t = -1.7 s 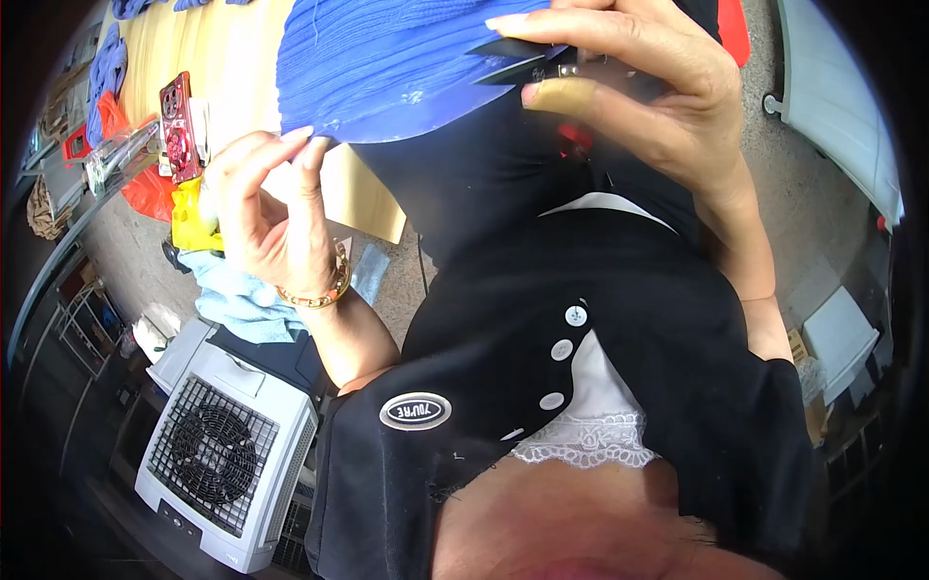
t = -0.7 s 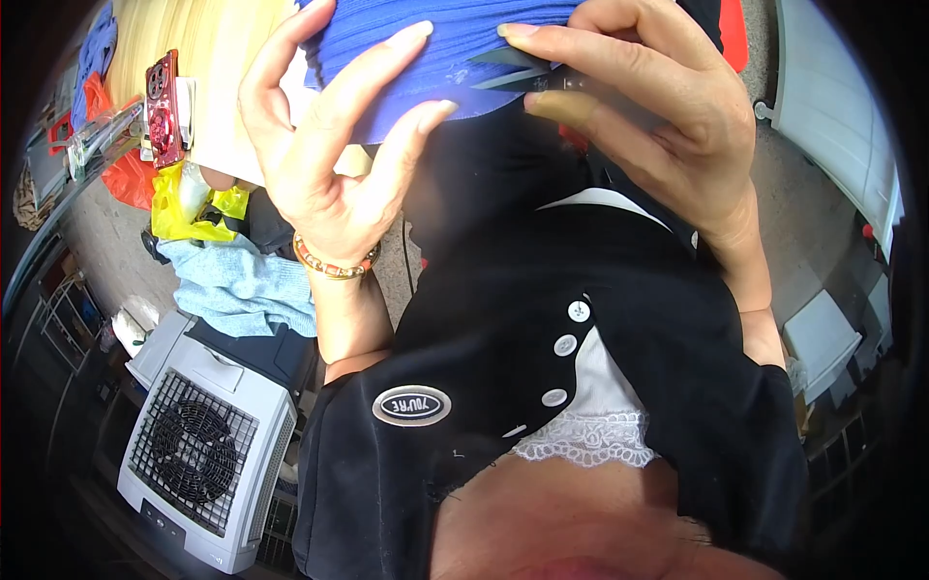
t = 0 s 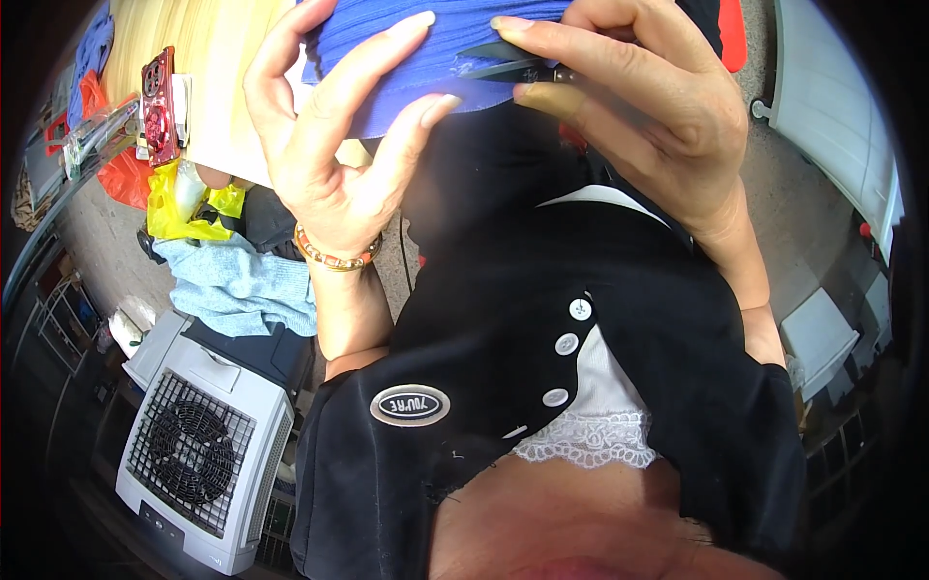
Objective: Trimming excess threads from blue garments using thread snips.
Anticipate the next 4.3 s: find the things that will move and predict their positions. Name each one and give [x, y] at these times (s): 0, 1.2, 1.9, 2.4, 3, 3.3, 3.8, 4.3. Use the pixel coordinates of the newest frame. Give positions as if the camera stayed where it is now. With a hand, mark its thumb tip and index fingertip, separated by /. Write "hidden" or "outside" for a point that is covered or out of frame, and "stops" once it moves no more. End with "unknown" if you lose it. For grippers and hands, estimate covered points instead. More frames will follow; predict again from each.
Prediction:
blue ribbed cardigan: [424, 61] [430, 51] [444, 35] [390, 34] [401, 41] [398, 45] [388, 55] [389, 52]
black thread snips: [517, 64] [507, 63] [518, 50] [527, 39] [500, 48] [487, 45] [466, 45] [461, 47]
left hand: [452, 98]/[404, 25] [448, 97]/[395, 23] [363, 77]/[299, 46] [249, 104]/[213, 88] [415, 82]/[362, 17] [422, 77]/[368, 12] stops
right hand: [547, 109]/[513, 22] [534, 94]/[513, 18] [607, 23]/outside [541, 93]/outside [527, 99]/outside [522, 96]/[478, 5] [511, 94]/[464, 7] [509, 81]/[469, 3]

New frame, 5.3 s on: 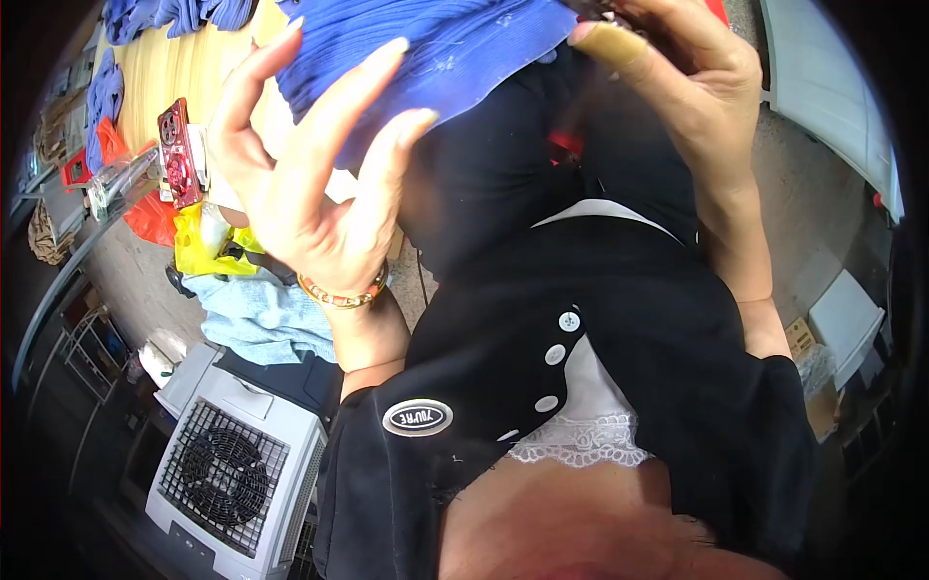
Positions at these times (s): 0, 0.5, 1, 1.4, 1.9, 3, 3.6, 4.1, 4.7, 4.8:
blue ribbed cardigan: [428, 58] [417, 16] [419, 37] [440, 36] [407, 54] [362, 70] [388, 43] [381, 57] stops
black thread snips: [607, 14] [566, 36] [531, 64] [568, 25] [495, 55] [494, 35] [483, 33] [453, 41] [449, 40] [456, 36]
left hand: [422, 110]/[372, 50] [433, 75]/[434, 32] [417, 96]/[398, 88] [433, 79]/[406, 25] [361, 74]/outside [275, 140]/[270, 115] [414, 75]/[361, 21] [419, 85]/[350, 24] stops
right hand: [571, 48]/outside [557, 77]/outside [546, 102]/[523, 11] [560, 70]/outside [519, 85]/[481, 5] [501, 78]/outside [498, 69]/outside [489, 73]/outside [499, 70]/outside [503, 70]/outside

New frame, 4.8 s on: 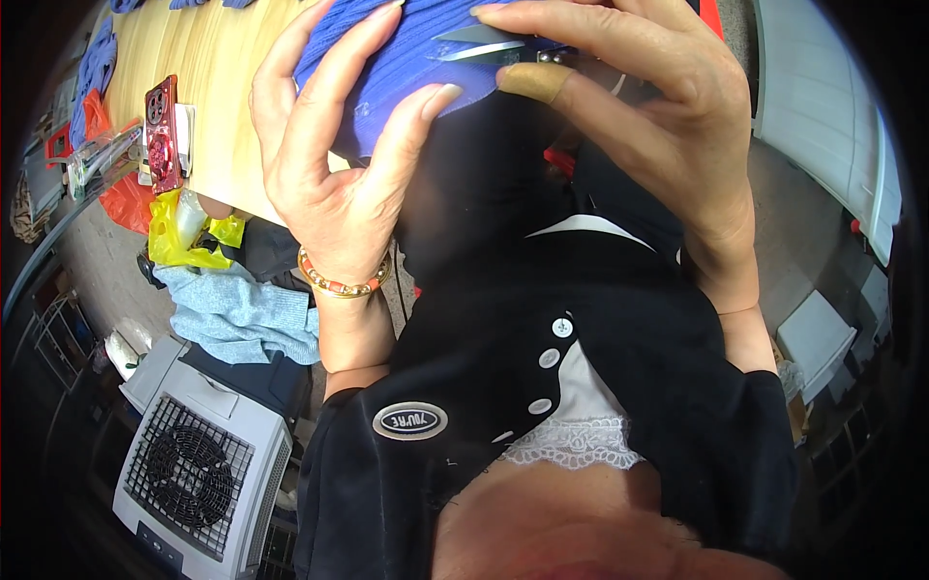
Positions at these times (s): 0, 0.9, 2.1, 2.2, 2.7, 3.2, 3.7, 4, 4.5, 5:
blue ribbed cardigan: [409, 58] [417, 35] [414, 26] [428, 21] [397, 33] [385, 45] [386, 47] [386, 46] [384, 46] [443, 18]
black thread snips: [499, 45] [499, 48] [532, 69] [538, 73] [492, 25] [478, 22] [477, 22] [476, 20] [474, 16] [510, 32]
left hand: [442, 86]/[389, 12] [447, 94]/[392, 20] [352, 76]/[296, 28] [407, 66]/[372, 10] [439, 67]/[391, 1] [438, 73]/[390, 1] [434, 72]/[389, 1] [436, 73]/[389, 1] [441, 74]/[393, 0] [424, 77]/[385, 26]
right hand: [539, 87]/[511, 5] [535, 79]/[506, 4] [551, 107]/[516, 42] [559, 109]/[525, 39] [524, 63]/outside [517, 55]/outside [523, 55]/outside [523, 52]/outside [509, 42]/outside [575, 14]/outside

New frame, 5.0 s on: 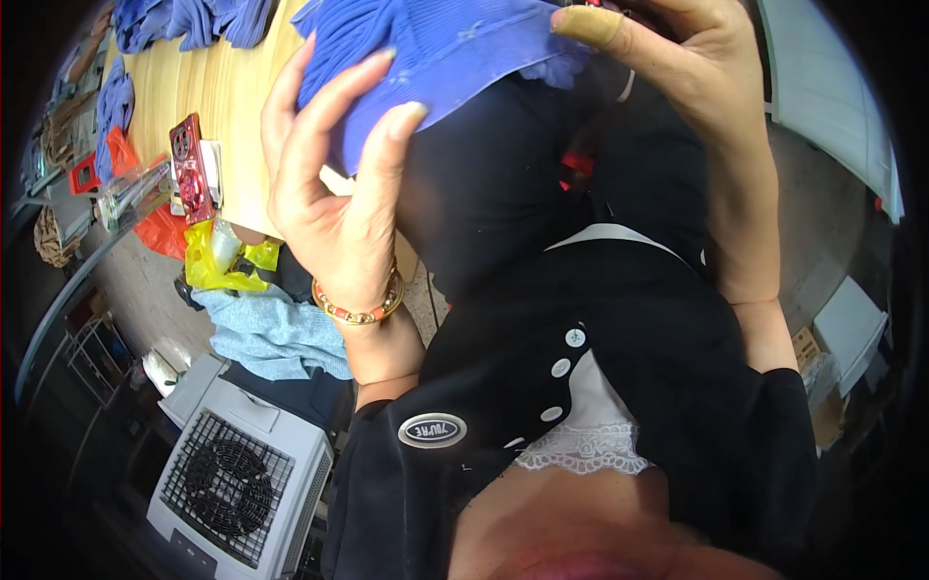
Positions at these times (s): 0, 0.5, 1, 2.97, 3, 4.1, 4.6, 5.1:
blue ribbed cardigan: [436, 55] [402, 87] [376, 106] outside outside [425, 26] outside outside
black thread snips: [496, 65] [527, 77] [454, 104] outside outside [310, 15] stops
left hand: [428, 111]/[384, 68] [342, 183]/[321, 170] [363, 167]/[340, 154] [287, 148]/[279, 104] [273, 148]/[267, 103] [344, 190]/[340, 145] [376, 91]/[397, 6] unknown
right hand: [559, 34]/outside [546, 118]/[503, 34] [497, 136]/[446, 59] outside outside [399, 16]/outside unknown

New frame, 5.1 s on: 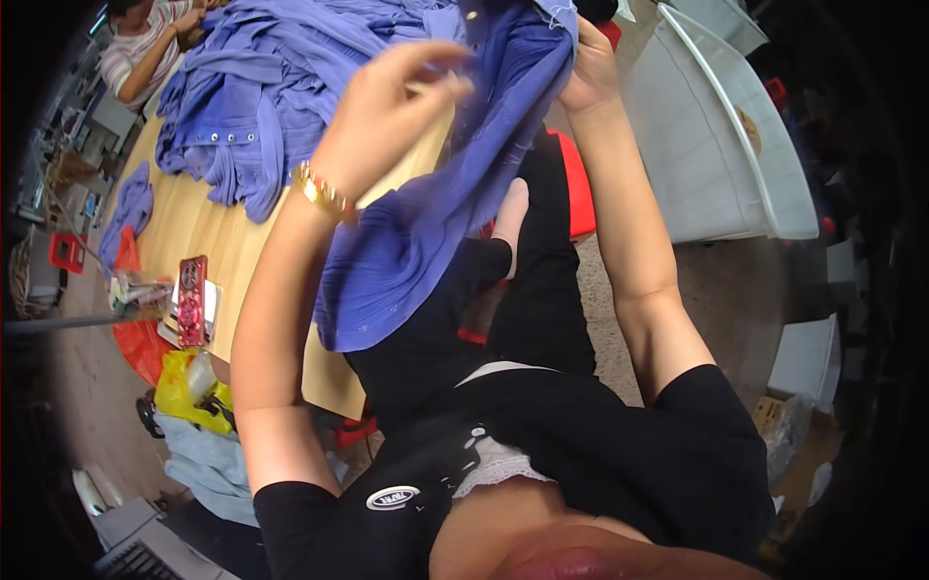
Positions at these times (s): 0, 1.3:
blue ribbed cardigan: [443, 210] [390, 262]
left hand: [466, 94]/[467, 69] [343, 37]/[350, 37]
right hand: [556, 0]/outside [474, 238]/[475, 234]

